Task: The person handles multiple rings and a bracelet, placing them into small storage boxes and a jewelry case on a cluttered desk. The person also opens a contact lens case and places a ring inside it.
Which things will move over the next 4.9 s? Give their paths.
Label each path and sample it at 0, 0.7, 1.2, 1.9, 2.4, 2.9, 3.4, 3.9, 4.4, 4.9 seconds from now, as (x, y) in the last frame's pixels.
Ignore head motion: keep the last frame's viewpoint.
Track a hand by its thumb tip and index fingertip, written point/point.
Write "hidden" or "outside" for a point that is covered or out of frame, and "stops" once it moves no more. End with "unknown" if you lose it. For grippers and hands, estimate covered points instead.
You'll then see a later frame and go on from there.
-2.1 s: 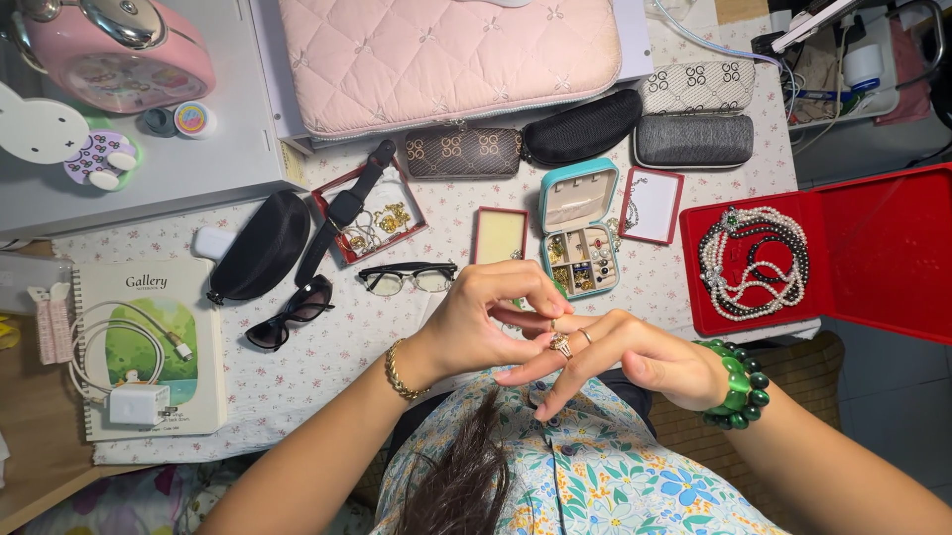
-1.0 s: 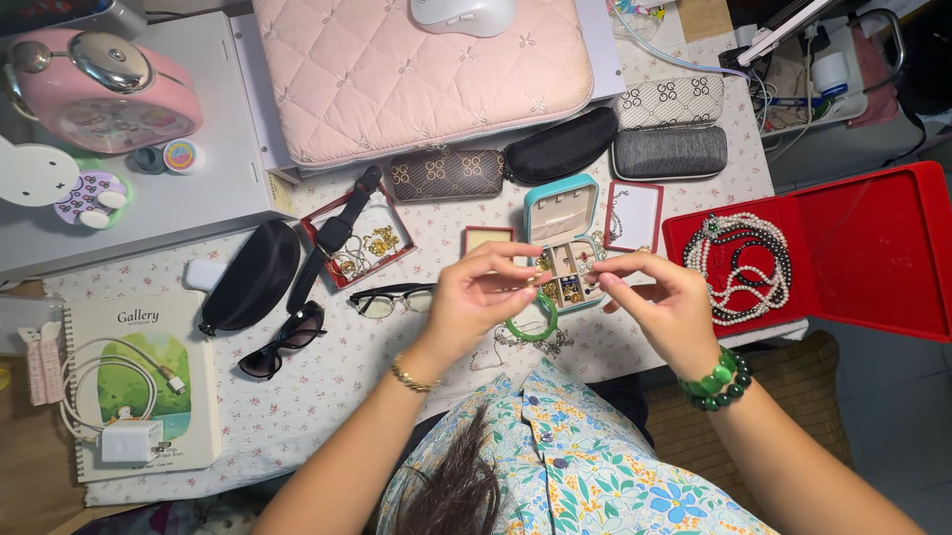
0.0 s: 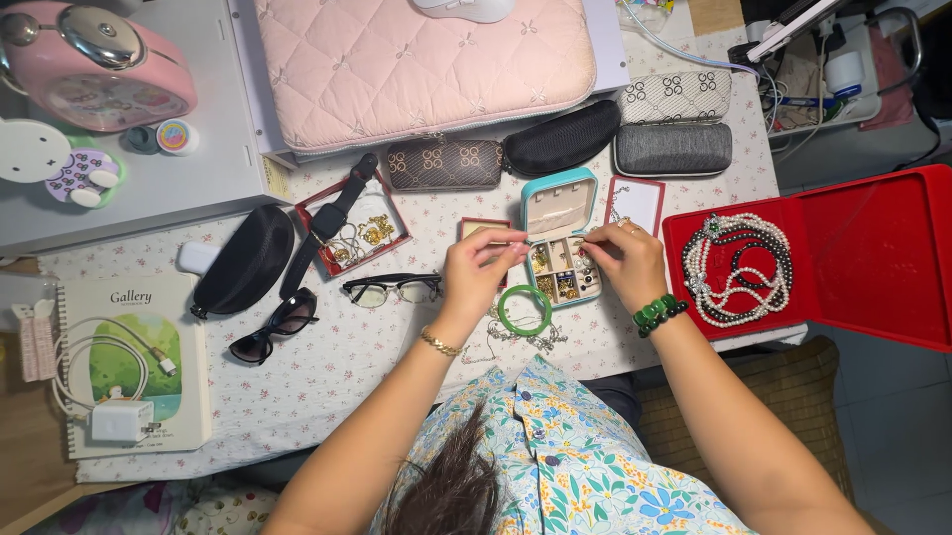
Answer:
gold link bracelet: (439, 345) (430, 356) (461, 341) (426, 364) (513, 391) (500, 330) (467, 275) (451, 266) (470, 263) (482, 235)
small thin ring: (528, 245) (510, 258) hidden hidden hidden hidden hidden hidden hidden hidden
left hand: (519, 248)/(523, 237) (510, 260)/(515, 252) (530, 270)/(537, 260) (596, 459)/(605, 490) (546, 342)/(556, 320) (480, 265)/(483, 240) (554, 199)/(551, 187) (465, 138)/(469, 129) (492, 114)/(496, 108) (476, 165)/(480, 147)
right hand: (585, 247)/(588, 236) (593, 257)/(573, 242) (529, 328)/(528, 313) (541, 277)/(524, 284) (537, 344)/(525, 339) (486, 369)/(497, 328) (524, 266)/(520, 249) (480, 302)/(485, 286) (505, 280)/(507, 271) (508, 248)/(513, 237)

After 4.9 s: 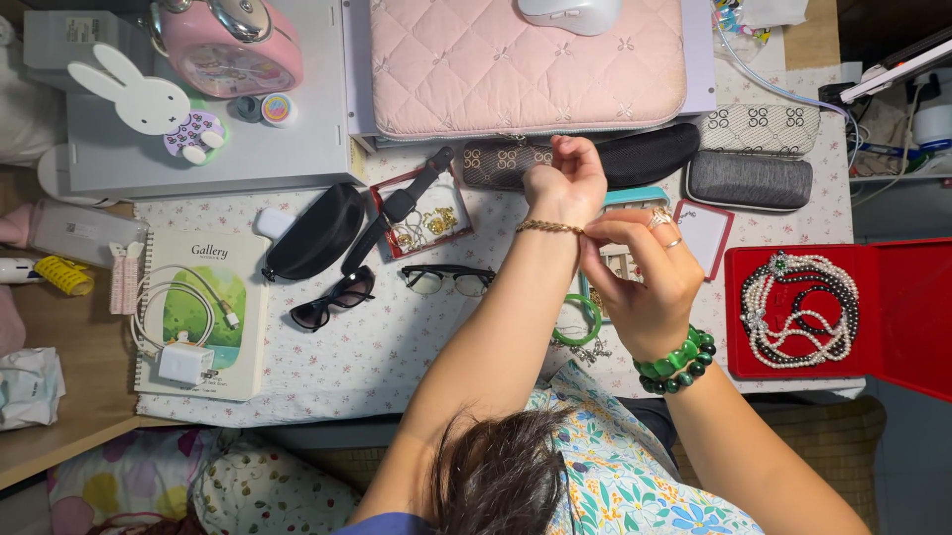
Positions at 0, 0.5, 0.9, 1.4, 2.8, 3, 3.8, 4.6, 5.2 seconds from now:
gold link bracelet: (549, 227) (540, 229) (544, 240) (527, 247) (603, 261) (613, 269) (624, 254) hidden hidden
left hand: (547, 160)/(556, 142) (506, 112)/(519, 110) (480, 101)/(507, 99) (493, 106)/(507, 107) (577, 266)/(597, 248) (602, 258)/(605, 255) (619, 253)/(621, 236) (602, 352)/(594, 319) (613, 334)/(623, 302)
right hand: (585, 240)/(595, 229) (581, 233)/(600, 225) (574, 241)/(600, 233) (577, 246)/(594, 242) (665, 309)/(667, 299) (666, 302)/(669, 293) (626, 295)/(616, 280) (644, 381)/(592, 368) (641, 399)/(589, 384)

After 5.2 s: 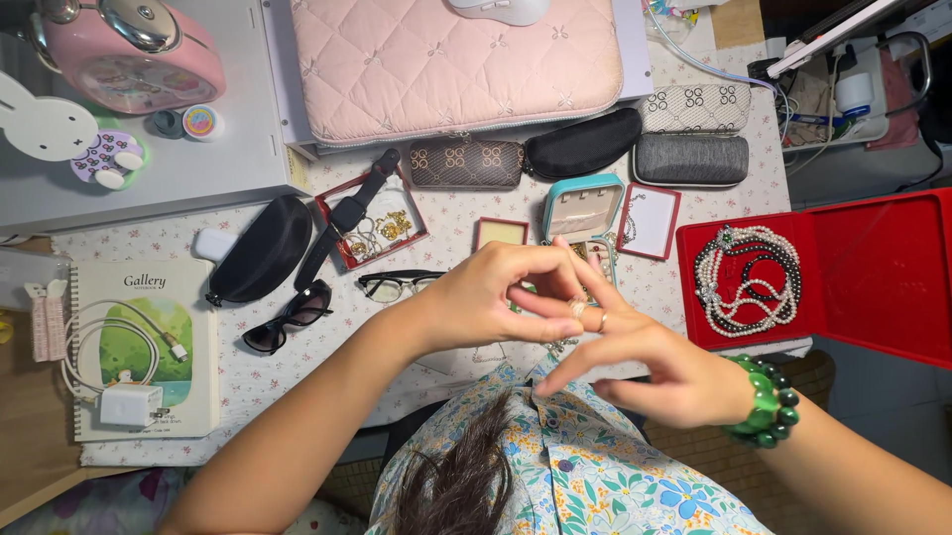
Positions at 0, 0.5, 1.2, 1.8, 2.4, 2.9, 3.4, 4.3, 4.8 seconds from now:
left hand: (570, 338)/(577, 303) (565, 324)/(571, 293) (548, 318)/(542, 291) (546, 322)/(544, 274) (534, 297)/(543, 276) (488, 275)/(487, 244) (369, 432)/(372, 420) unknown
right hand: (604, 400)/(551, 391) (678, 253)/(559, 239) (628, 233)/(516, 263) (650, 213)/(541, 260) (600, 203)/(501, 220) (515, 295)/(452, 258) (498, 321)/(452, 275) (464, 313)/(434, 305) (463, 309)/(432, 298)

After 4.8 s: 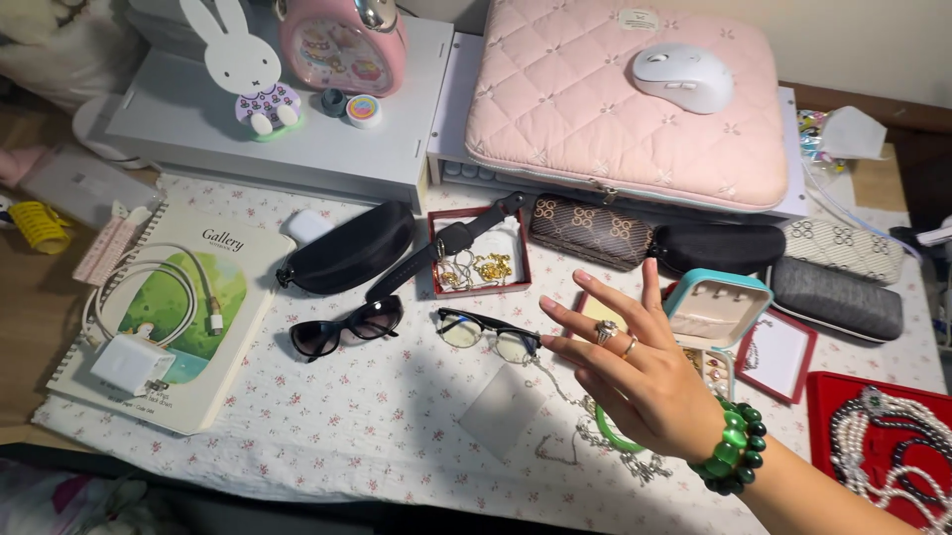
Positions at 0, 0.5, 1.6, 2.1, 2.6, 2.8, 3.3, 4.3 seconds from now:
right hand: (578, 367)/(551, 336) (657, 410)/(627, 339) (718, 489)/(683, 440) (747, 534)/(680, 461) outside/(720, 527) outside/(721, 526) (748, 505)/(707, 465) outside/(752, 515)

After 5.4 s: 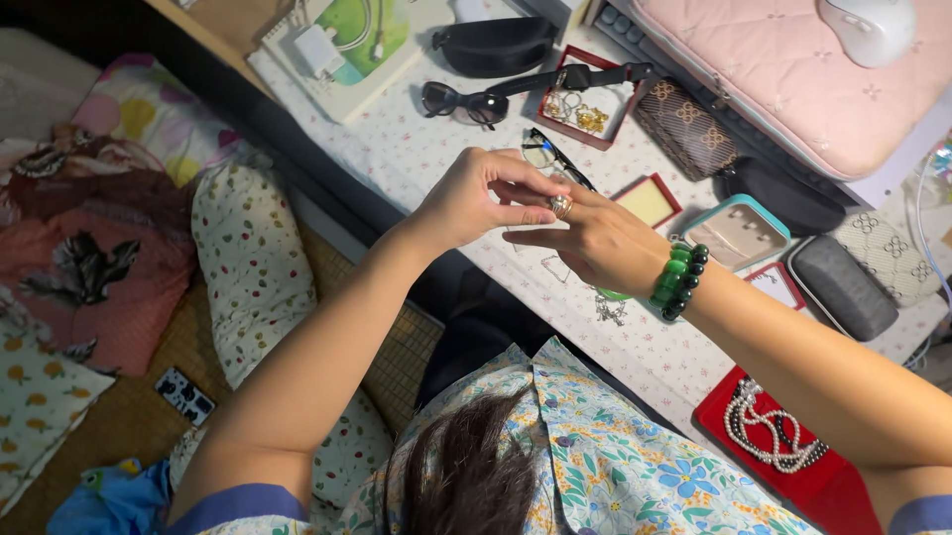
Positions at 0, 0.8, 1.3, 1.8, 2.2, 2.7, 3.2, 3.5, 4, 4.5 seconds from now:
small jar with blue flip lid: hidden hidden (398, 267) (667, 248) (720, 230) (767, 202) (804, 217) (765, 202) (766, 195) (712, 180)
left hand: (550, 220)/(564, 191) (341, 324)/(336, 328) (401, 282)/(397, 258) (645, 279)/(675, 240) (697, 266)/(731, 212) (743, 264)/(780, 159) (762, 267)/(836, 156) (758, 260)/(771, 180) (755, 236)/(735, 204) (707, 237)/(719, 191)
right hand: (564, 251)/(510, 237) (511, 204)/(476, 182) (517, 209)/(498, 177) (673, 290)/(712, 229) (744, 269)/(804, 226) (755, 250)/(883, 201) (720, 237)/(819, 185) (720, 239)/(800, 195) (724, 233)/(780, 204) (689, 232)/(754, 185)

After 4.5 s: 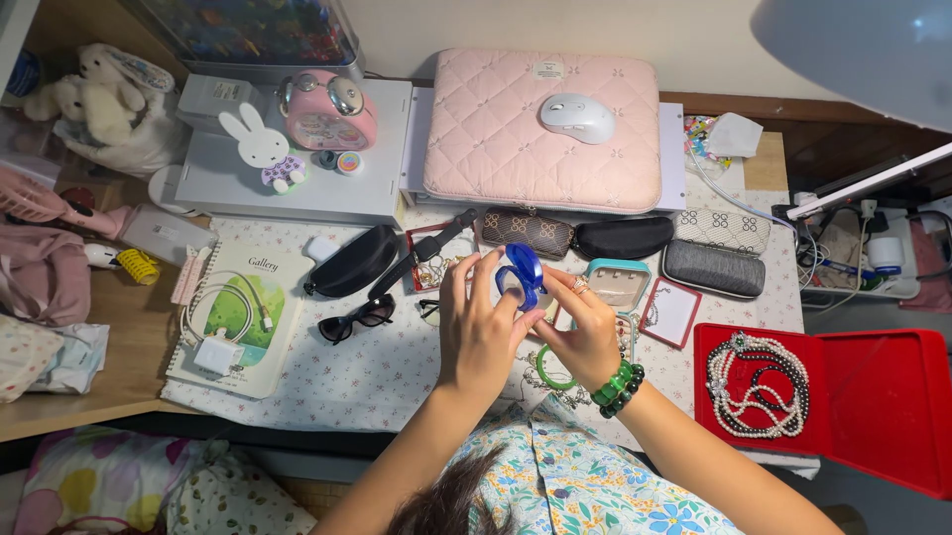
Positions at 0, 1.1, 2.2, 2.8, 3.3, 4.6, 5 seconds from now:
small jar with blue flip lid: (515, 282) (466, 313) (414, 338) (416, 329) (415, 331) (284, 292) (252, 231)
left hand: (536, 316)/(520, 289) (480, 347)/(459, 325) (424, 373)/(388, 340) (425, 377)/(385, 349) (416, 383)/(393, 352) (321, 313)/(250, 243) (279, 247)/(219, 182)
right hand: (533, 313)/(537, 271) (483, 344)/(485, 305) (437, 364)/(430, 324) (437, 359)/(429, 321) (444, 357)/(434, 322) (401, 337)/(388, 302) (416, 327)/(410, 300)

